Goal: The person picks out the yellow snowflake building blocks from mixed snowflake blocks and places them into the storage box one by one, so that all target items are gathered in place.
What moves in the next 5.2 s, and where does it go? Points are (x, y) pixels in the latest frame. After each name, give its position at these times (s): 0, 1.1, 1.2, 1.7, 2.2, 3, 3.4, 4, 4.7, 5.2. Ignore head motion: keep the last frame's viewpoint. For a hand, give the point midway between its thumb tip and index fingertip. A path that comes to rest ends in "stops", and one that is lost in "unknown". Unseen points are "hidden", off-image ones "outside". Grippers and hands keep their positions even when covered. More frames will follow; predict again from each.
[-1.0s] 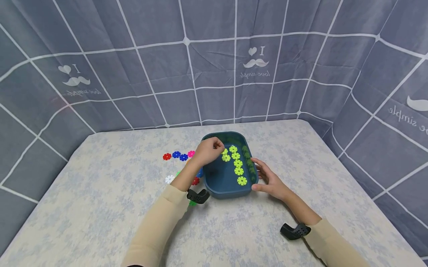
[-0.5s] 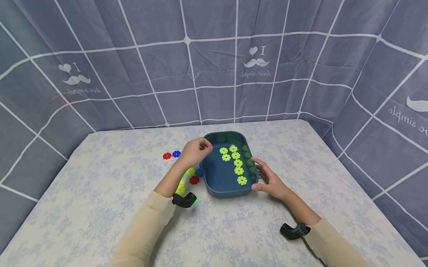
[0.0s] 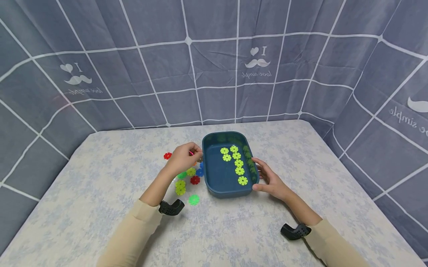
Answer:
yellow snowflake block: (191, 172) (191, 172) (191, 172) (191, 172) (191, 171) (191, 171) (191, 171) (190, 168) (193, 159) (200, 157)
left hand: (199, 154) (186, 166) (185, 167) (187, 170) (189, 172) (188, 170) (187, 168) (186, 165) (190, 157) (197, 154)

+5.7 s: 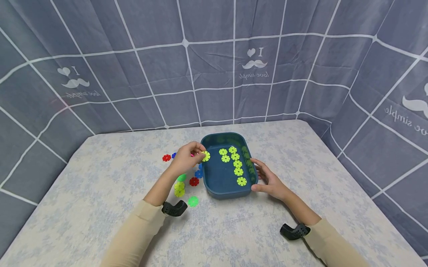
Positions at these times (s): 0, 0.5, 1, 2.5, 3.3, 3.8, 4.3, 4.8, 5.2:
yellow snowflake block: (205, 156) (211, 156) (217, 154) (229, 161) (229, 166) stops
left hand: (203, 154) (209, 154) (215, 151) (227, 158) (226, 162) (224, 163) (224, 165) (225, 163) (227, 160)

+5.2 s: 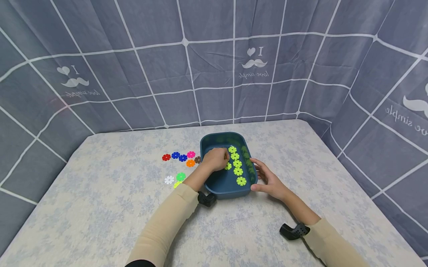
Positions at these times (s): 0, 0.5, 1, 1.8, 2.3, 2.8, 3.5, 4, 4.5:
left hand: (226, 159) (224, 155) (216, 153) (203, 160) (193, 166) (190, 171) (179, 182) (177, 185) (177, 185)

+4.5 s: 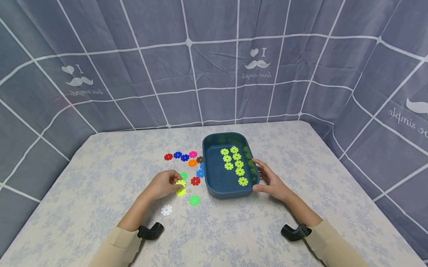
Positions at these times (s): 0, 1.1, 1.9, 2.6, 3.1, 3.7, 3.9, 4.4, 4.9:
yellow snowflake block: (181, 185) (181, 182) (187, 174) (199, 168) (207, 166) (216, 164) (218, 164) (222, 165) (227, 166)
left hand: (179, 185) (178, 181) (186, 173) (197, 166) (206, 163) (215, 162) (217, 163) (221, 163) (226, 164)

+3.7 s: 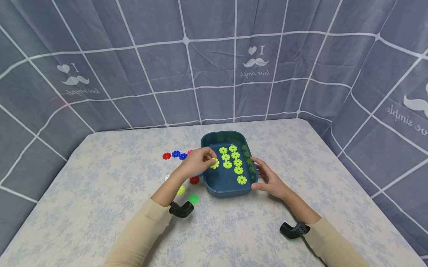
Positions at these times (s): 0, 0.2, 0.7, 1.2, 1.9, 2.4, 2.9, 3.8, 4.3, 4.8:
yellow snowflake block: (214, 163) (216, 163) (220, 165) (225, 165) (230, 168) (231, 171) (231, 172) (231, 172) (230, 170) (229, 175)
left hand: (214, 161) (215, 162) (219, 162) (225, 163) (228, 166) (230, 169) stops

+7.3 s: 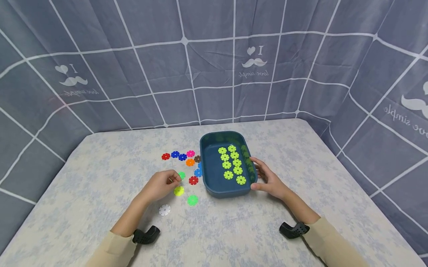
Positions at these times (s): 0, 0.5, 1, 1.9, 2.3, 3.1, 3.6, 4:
yellow snowflake block: (179, 191) (179, 191) (180, 191) (180, 190) (183, 190) (192, 174) (197, 168) (205, 167)
left hand: (177, 183) (175, 188) (177, 193) (178, 188) (181, 187) (189, 172) (195, 166) (203, 165)

